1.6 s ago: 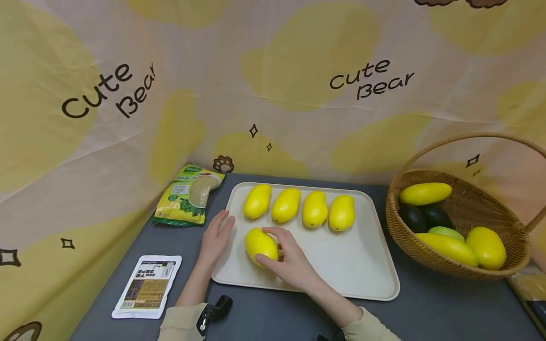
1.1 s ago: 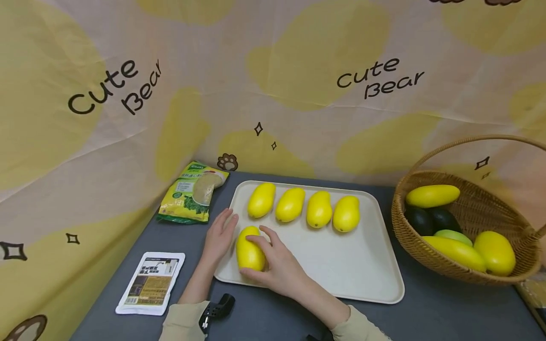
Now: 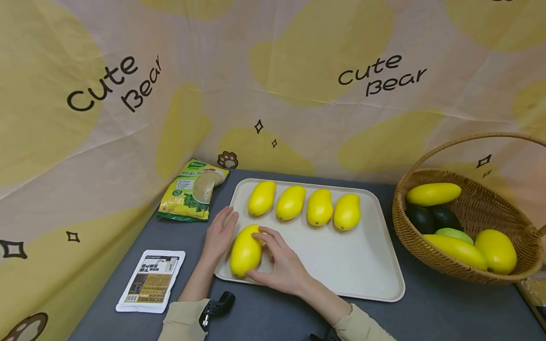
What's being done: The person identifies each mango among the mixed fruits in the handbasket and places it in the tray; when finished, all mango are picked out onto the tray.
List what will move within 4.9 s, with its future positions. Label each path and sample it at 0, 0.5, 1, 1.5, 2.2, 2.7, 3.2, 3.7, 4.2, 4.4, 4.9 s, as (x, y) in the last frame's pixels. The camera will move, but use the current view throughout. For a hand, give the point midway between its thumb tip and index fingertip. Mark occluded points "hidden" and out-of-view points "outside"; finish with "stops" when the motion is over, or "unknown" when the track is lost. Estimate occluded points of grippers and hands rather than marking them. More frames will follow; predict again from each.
yellow mango: (457, 251) (457, 251) (457, 251) (457, 251) (457, 251) (452, 253) (451, 244) (411, 220) (333, 256) (320, 258) (298, 257)
right hand: (245, 255) (248, 253) (258, 249) (268, 238) (424, 224) (442, 247) (442, 240) (414, 212) (335, 250) (319, 249) (299, 242)

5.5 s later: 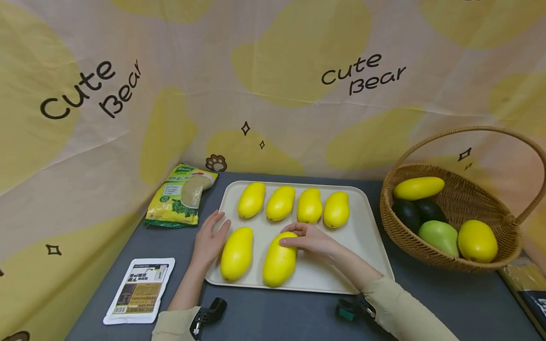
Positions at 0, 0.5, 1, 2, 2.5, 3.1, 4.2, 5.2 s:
right hand: (278, 238) (274, 233) (273, 234) (291, 228) (332, 221) (413, 178) (410, 186) (421, 187)

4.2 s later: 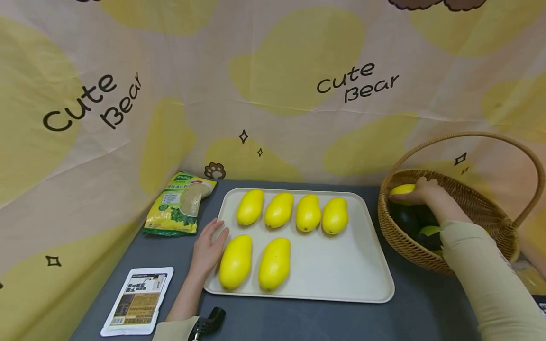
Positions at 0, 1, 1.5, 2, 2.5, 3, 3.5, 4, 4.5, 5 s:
yellow mango: (406, 193) (418, 196) (382, 223) (345, 247) (322, 264) (316, 267) stops
right hand: (406, 190) (417, 191) (378, 219) (341, 244) (317, 260) (313, 267) (314, 269) (315, 267) (316, 266) (323, 253)

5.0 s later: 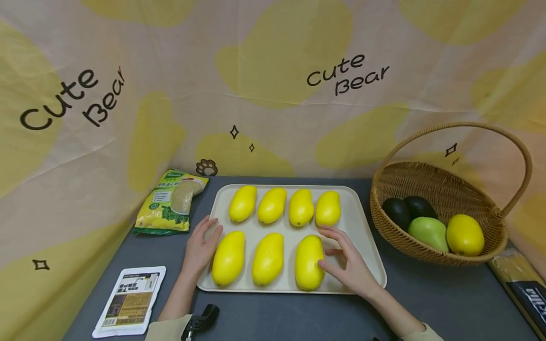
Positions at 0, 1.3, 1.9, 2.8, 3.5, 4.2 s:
yellow mango: (465, 235) hidden (457, 231) (444, 216) (402, 215) (361, 252)

